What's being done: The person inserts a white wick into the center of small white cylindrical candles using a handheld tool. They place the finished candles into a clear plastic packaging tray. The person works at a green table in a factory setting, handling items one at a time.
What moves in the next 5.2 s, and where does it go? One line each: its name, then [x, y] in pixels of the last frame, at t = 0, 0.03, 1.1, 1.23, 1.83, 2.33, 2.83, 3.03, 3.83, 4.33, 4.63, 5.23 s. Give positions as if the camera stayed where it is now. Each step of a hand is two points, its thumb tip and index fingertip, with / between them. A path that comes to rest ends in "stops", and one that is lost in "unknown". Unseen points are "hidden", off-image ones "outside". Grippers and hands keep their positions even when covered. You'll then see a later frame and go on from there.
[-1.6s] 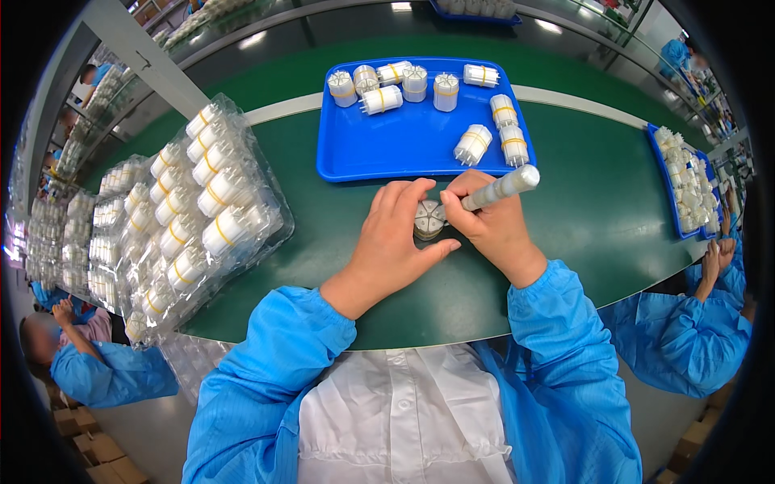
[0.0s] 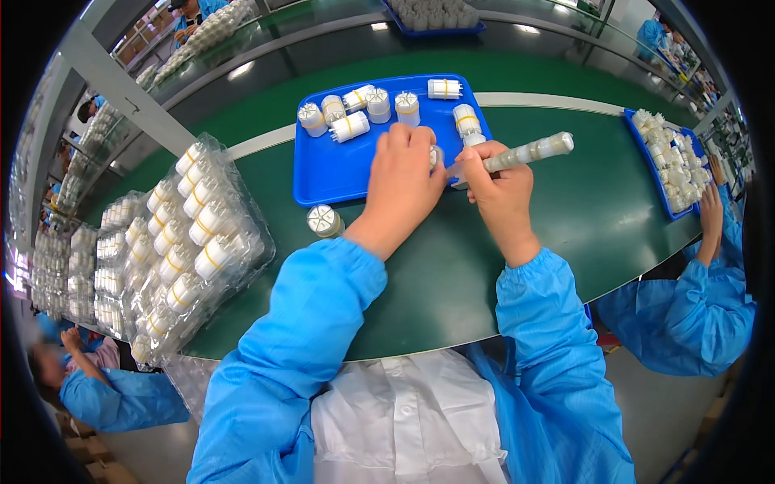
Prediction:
grey handheld insertion tool: [518, 156] [518, 158] [474, 190] [470, 192] [478, 185] [478, 185] [465, 189] [481, 181] [460, 192] [466, 188] [474, 184] [459, 191]
white cylindrical candle with yellow band: [325, 223] [325, 223] [325, 223] [325, 223] [325, 223] [325, 223] [325, 223] [325, 223] [325, 223] [325, 223] [349, 207] hidden
white cylindrical candle with yellow band: [432, 157] [431, 159] [397, 225] [397, 225] [401, 227] [401, 229] [405, 229] [403, 231] [404, 227] [319, 248] hidden hidden
left hand: [439, 169]/[426, 148] [435, 173]/[425, 150] [407, 240]/[400, 196] [407, 243]/[399, 193] [413, 243]/[403, 201] [410, 243]/[400, 204] [410, 243]/[402, 205] [411, 247]/[401, 204] [414, 244]/[408, 204] [336, 256]/[312, 213] [355, 222]/[334, 195] [142, 258]/[128, 251]
right hand: [463, 153]/[464, 160] [462, 155]/[463, 162] [421, 198]/[427, 205] [418, 201]/[425, 207] [423, 196]/[427, 202] [421, 198]/[427, 204] [417, 204]/[425, 206] [423, 197]/[429, 201] [415, 206]/[421, 208] [420, 200]/[427, 208] [432, 194]/[441, 202] [426, 200]/[435, 206]

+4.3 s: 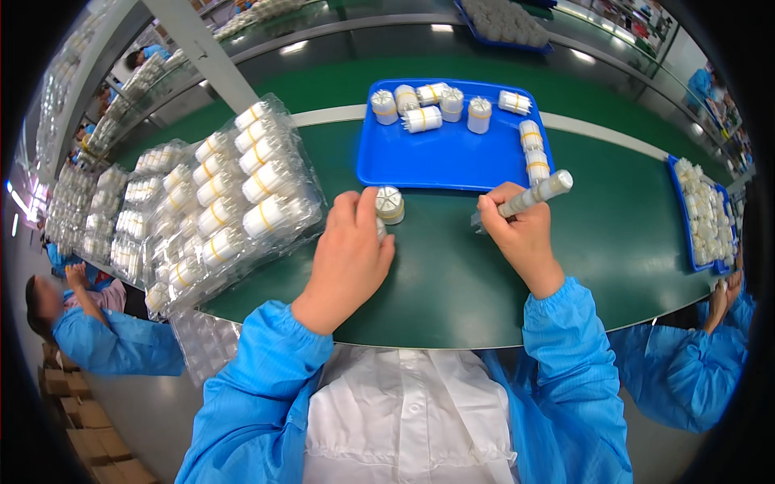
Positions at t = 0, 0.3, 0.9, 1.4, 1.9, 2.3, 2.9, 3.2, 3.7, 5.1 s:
grey handheld insertion tool: [527, 198] [532, 196] [517, 201] [506, 206] [509, 224] [512, 214] [491, 224] [488, 217] [527, 211] [511, 233]
white cylindrical candle with yellow band: [389, 204] [417, 194] hidden hidden hidden hidden hidden hidden hidden hidden
white cylindrical candle with yellow band: [384, 106] [384, 106] [384, 106] [384, 106] [384, 106] [384, 106] [384, 106] [390, 109] [410, 153] [445, 245]
left hand: [390, 239]/[377, 193] [417, 210]/[401, 179] [180, 205]/[165, 195] [293, 84]/[280, 92] [175, 210]/[166, 193] [186, 249]/[183, 217] [190, 173]/[184, 147] [389, 95]/[384, 81] [413, 166]/[416, 131] [450, 261]/[451, 218]
right hand: [483, 201]/[487, 210] [492, 199]/[498, 207] [484, 203]/[491, 211] [472, 208]/[482, 211] [474, 215]/[483, 221] [478, 211]/[486, 216] [461, 219]/[472, 223] [465, 219]/[477, 219] [480, 204]/[490, 209] [458, 230]/[466, 233]

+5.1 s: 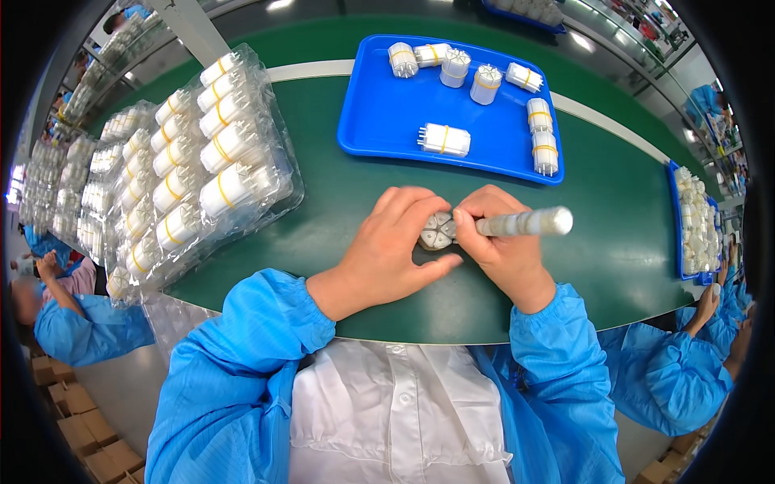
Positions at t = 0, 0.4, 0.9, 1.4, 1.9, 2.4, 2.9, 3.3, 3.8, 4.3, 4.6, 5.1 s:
grey handheld insertion tool: [515, 224] [527, 213] [538, 213] [535, 215] [518, 207] [548, 188] [557, 190] [538, 199] [524, 203] [524, 205] [536, 199] [537, 198]
white cylindrical candle with yellow band: [446, 140] [446, 140] [446, 140] [446, 140] [446, 140] [446, 140] [448, 140] [444, 217] [446, 217] [448, 220] [446, 215] [443, 215]
white cylindrical candle with yellow band: [437, 230] [435, 228] [437, 227] [437, 227] [443, 230] [409, 209] [365, 184] stops
left hand: [439, 247]/[446, 199] [438, 248]/[446, 197] [437, 245]/[445, 197] [435, 248]/[442, 190] [446, 252]/[454, 197] [387, 173]/[395, 140] [446, 157]/[446, 127] [448, 234]/[456, 192] [448, 235]/[448, 184] [449, 237]/[457, 183] [448, 235]/[454, 183] [447, 235]/[450, 180]
right hand: [453, 214]/[462, 218] [461, 208]/[470, 213] [467, 206]/[473, 210] [464, 207]/[471, 212] [462, 206]/[466, 212] [490, 179]/[492, 188] [500, 173]/[502, 182] [476, 192]/[480, 198] [468, 196]/[473, 202] [466, 199]/[472, 204] [475, 193]/[482, 202] [474, 193]/[480, 200]

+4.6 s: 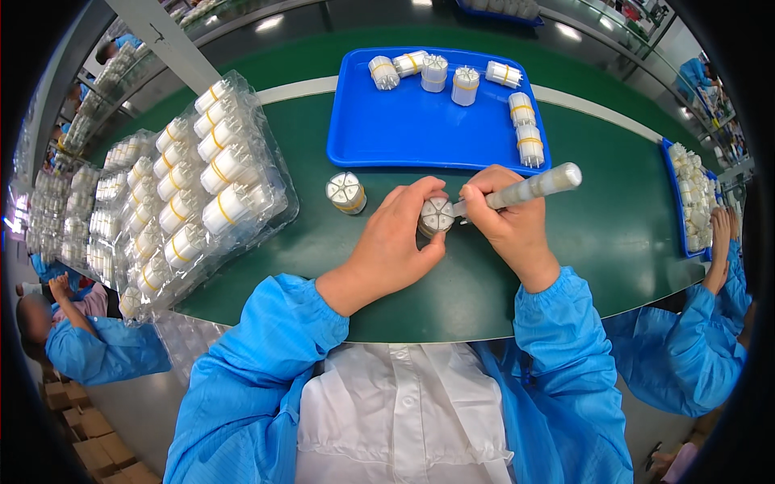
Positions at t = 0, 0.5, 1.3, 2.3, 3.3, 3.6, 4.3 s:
grey handheld insertion tool: [522, 191] [522, 190] [513, 192] [517, 190] [507, 195] [481, 217] [456, 226]
left hand: [440, 236]/[440, 184] [439, 236]/[437, 182] [440, 244]/[448, 190] [369, 197]/[346, 173] [109, 179]/[106, 186] [161, 96]/[163, 94] [391, 81]/[385, 61]
right hand: [461, 192]/[469, 200] [459, 192]/[466, 199] [456, 197]/[464, 201] [468, 191]/[475, 200] [463, 196]/[471, 205] [440, 216]/[450, 219] [438, 212]/[452, 215]

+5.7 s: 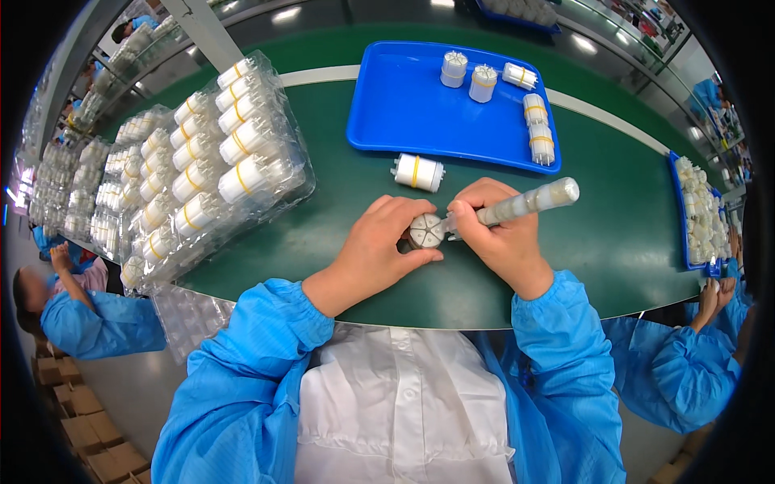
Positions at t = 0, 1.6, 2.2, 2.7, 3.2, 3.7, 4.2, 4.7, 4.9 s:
grey handheld insertion tool: [521, 204] [500, 220] [503, 215] [501, 214] [527, 192] [537, 188] [541, 190] [534, 192] [541, 189]
white cylindrical candle with yellow band: [425, 231] [426, 233] [426, 234] [425, 233] [365, 210] [350, 208] stops
white cylindrical candle with yellow band: [418, 172] [418, 172] [418, 172] [418, 172] [418, 172] [441, 181] [452, 212] stops
left hand: [434, 255]/[431, 211] [431, 250]/[432, 205] [427, 249]/[427, 198] [436, 251]/[433, 207] [372, 216]/[370, 178] [429, 204]/[440, 174] [455, 232]/[462, 191] [459, 227]/[460, 182] [458, 229]/[461, 179]
right hand: [452, 206]/[459, 211] [440, 216]/[449, 220] [442, 215]/[452, 219] [440, 215]/[448, 218] [466, 188]/[471, 199] [481, 176]/[484, 186] [482, 185]/[487, 194] [479, 189]/[484, 198] [484, 185]/[488, 193]

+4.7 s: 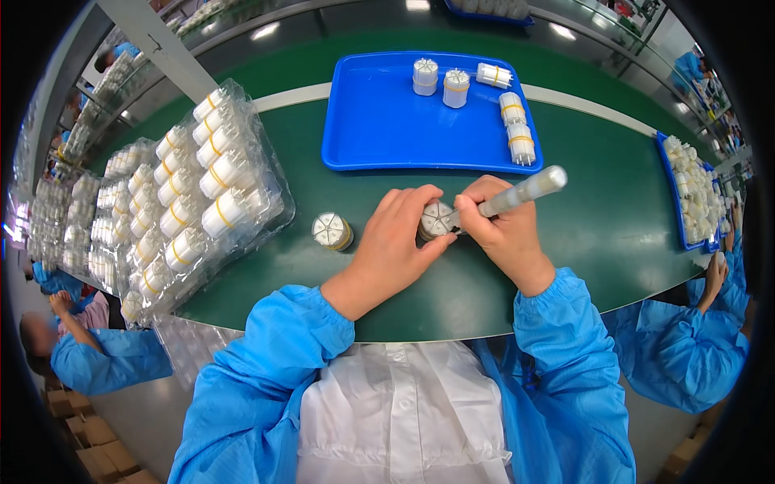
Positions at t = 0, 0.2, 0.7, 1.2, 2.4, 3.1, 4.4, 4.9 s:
white cylindrical candle with yellow band: [436, 220] [437, 223] [435, 221] [439, 220] [441, 221] [336, 232] hidden hidden
left hand: [442, 238]/[438, 193] [441, 240]/[439, 191] [438, 237]/[437, 191] [438, 233]/[441, 188] [441, 242]/[449, 192] [345, 250]/[323, 207] [125, 236]/[120, 231] [130, 236]/[122, 228]

